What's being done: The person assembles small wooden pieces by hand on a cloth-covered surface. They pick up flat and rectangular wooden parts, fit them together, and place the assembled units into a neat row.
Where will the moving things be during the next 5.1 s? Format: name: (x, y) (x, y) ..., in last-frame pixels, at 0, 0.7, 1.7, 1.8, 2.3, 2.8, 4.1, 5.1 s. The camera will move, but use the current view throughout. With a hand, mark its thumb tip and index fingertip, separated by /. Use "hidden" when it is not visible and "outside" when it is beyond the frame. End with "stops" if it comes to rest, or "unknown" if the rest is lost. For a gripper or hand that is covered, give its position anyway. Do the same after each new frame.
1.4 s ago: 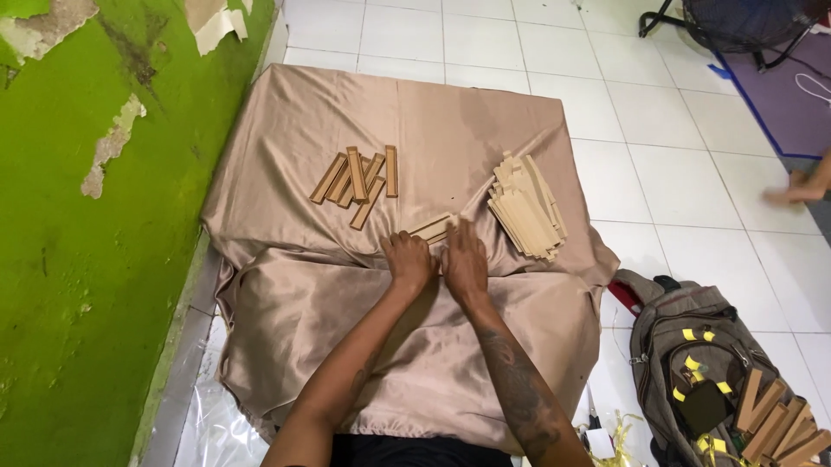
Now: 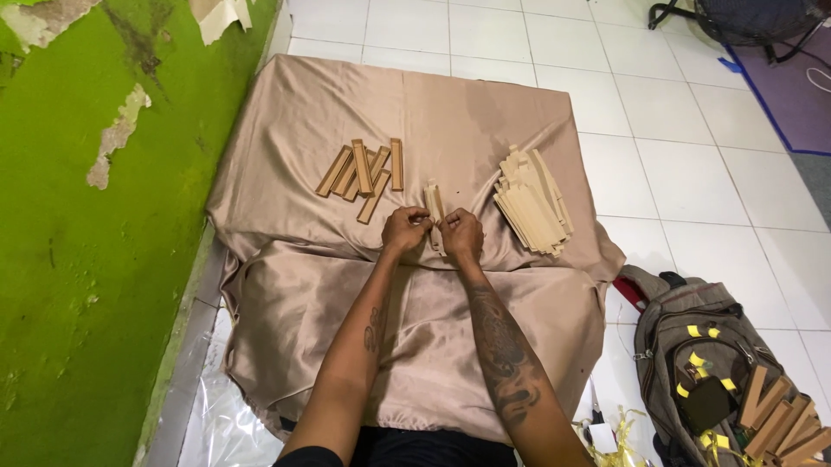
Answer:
left hand: (431, 222)/(430, 213) (433, 218)/(429, 217) (434, 220)/(432, 208) (441, 222)/(430, 208) (422, 227)/(432, 209) (425, 252)/(428, 226) (427, 239)/(429, 228) (415, 241)/(425, 182)
right hand: (439, 224)/(443, 224) (447, 224)/(444, 223) (448, 225)/(444, 219) (441, 224)/(444, 217) (451, 227)/(454, 203) (450, 249)/(443, 222) (437, 244)/(439, 225) (436, 244)/(453, 179)

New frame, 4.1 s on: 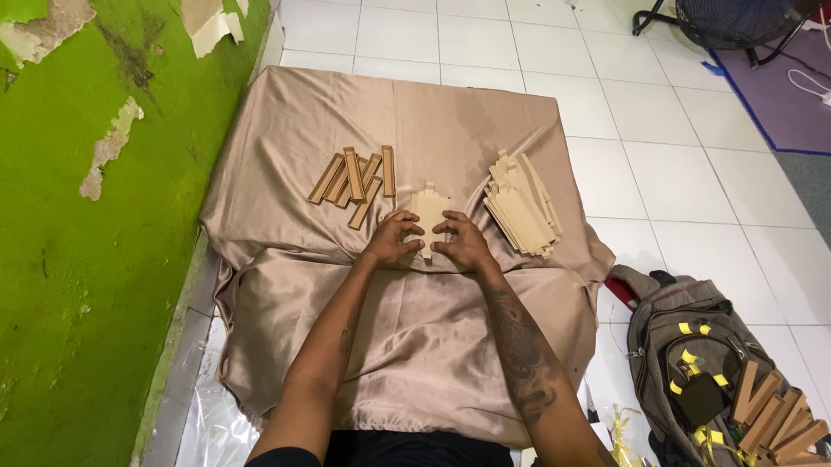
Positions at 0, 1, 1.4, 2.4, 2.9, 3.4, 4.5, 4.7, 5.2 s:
left hand: (421, 245)/(423, 234) (409, 247)/(418, 189) (405, 235)/(420, 195) (418, 250)/(419, 205) (419, 245)/(426, 208) (424, 248)/(427, 207) stops
right hand: (430, 250)/(433, 231) (430, 250)/(445, 185) (429, 249)/(435, 198) (431, 262)/(426, 210) stops

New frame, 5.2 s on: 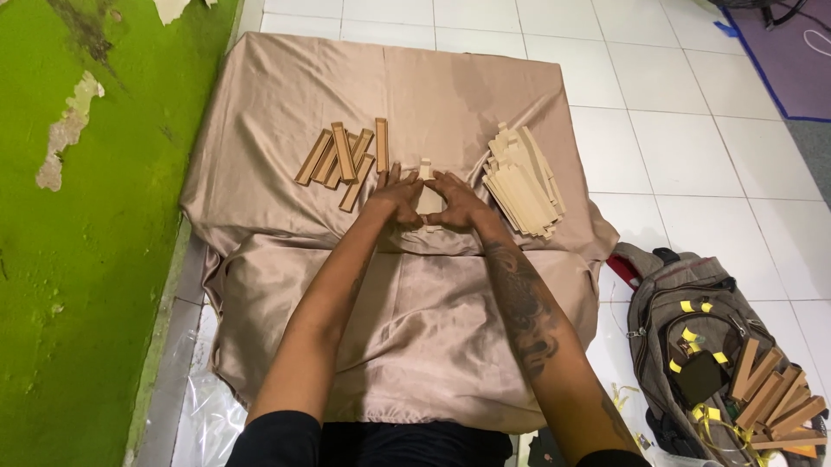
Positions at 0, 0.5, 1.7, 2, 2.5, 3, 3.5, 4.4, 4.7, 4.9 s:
left hand: (423, 231)/(419, 183) (418, 222)/(423, 183) (421, 223)/(423, 185) (420, 223)/(422, 181) (417, 221)/(423, 183) (419, 224)/(418, 183) (416, 223)/(420, 185) (423, 227)/(417, 181) (425, 198)/(402, 183) (417, 207)/(400, 182)
right hand: (422, 226)/(423, 184) (425, 181)/(434, 150) (435, 184)/(434, 179) (436, 187)/(431, 179) (433, 187)/(427, 173) (423, 202)/(421, 180) (426, 224)/(424, 188) (436, 198)/(433, 180) (442, 216)/(447, 205) (448, 202)/(447, 192)

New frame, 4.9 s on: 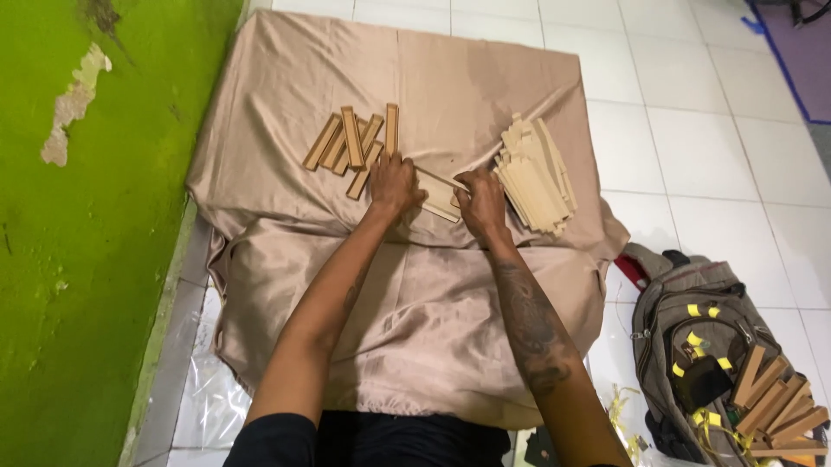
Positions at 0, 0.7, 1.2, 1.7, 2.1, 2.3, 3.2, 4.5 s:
left hand: (424, 195)/(408, 169) (406, 188)/(400, 177) (408, 191)/(406, 181) (411, 189)/(410, 181) (416, 183)/(413, 182) (420, 181)/(418, 184) (429, 183)/(428, 183) (415, 195)/(414, 192)
right hand: (456, 191)/(455, 181) (474, 194)/(477, 181) (467, 197)/(462, 183) (458, 193)/(458, 184) (450, 189)/(447, 192) (447, 194)/(447, 193) (444, 189)/(445, 190) (452, 193)/(443, 190)

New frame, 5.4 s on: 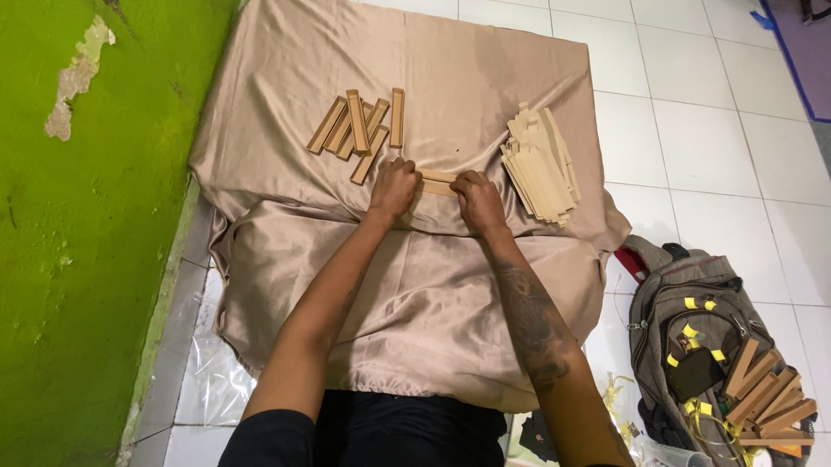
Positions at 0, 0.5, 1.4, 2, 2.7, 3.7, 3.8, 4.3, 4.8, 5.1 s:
tan cardboard box blank: (436, 183) (436, 180) (436, 182) (440, 180) (441, 178) (432, 174) (434, 175) (432, 176) (434, 171) (437, 160)
left hand: (419, 184)/(416, 184) (421, 182)/(415, 184) (421, 179)/(420, 179) (425, 177)/(423, 181) (428, 180)/(426, 182) (418, 178)/(416, 176) (420, 178)/(417, 176) (415, 178)/(413, 177) (406, 174)/(407, 167) (420, 181)/(415, 170)
right hand: (456, 190)/(451, 189) (453, 187)/(451, 186) (452, 184)/(449, 183) (453, 186)/(454, 184) (454, 185)/(453, 181) (453, 183)/(447, 175) (451, 178)/(447, 182) (453, 181)/(450, 173) (456, 184)/(458, 166) (452, 188)/(450, 169)

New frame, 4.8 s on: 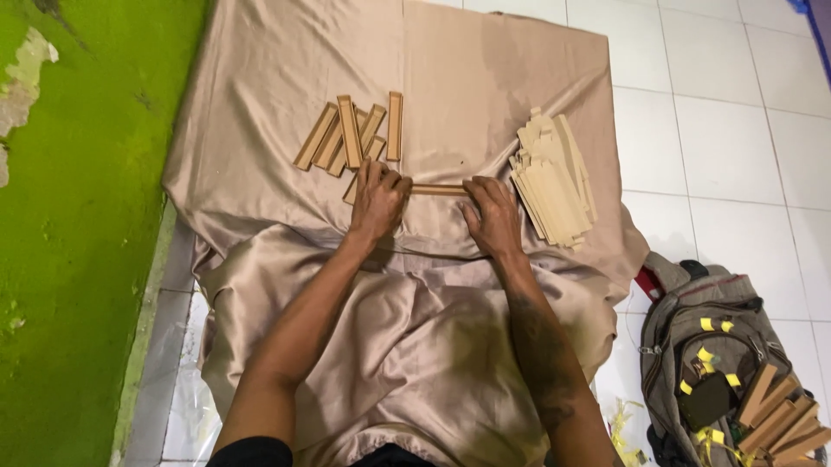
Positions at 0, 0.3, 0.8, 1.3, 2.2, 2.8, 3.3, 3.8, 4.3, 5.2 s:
tan cardboard box blank: (438, 189) (441, 178) (459, 168) (449, 169) (440, 189) (460, 199) (449, 200) (446, 192) stops
left hand: (407, 191)/(408, 184) (423, 201)/(416, 189) (425, 219)/(440, 204) (434, 225)/(444, 198) (443, 211)/(441, 197) (445, 206)/(447, 194) (433, 205)/(428, 204) (429, 199)/(428, 197) stops
right hand: (462, 205)/(464, 186) (457, 209)/(456, 189) (439, 223)/(437, 191) (442, 219)/(439, 191) (479, 212)/(472, 215) (484, 203)/(475, 197) (474, 196)/(474, 192) (470, 203)/(470, 181) (469, 202)/(476, 180) (466, 201)/(467, 187)

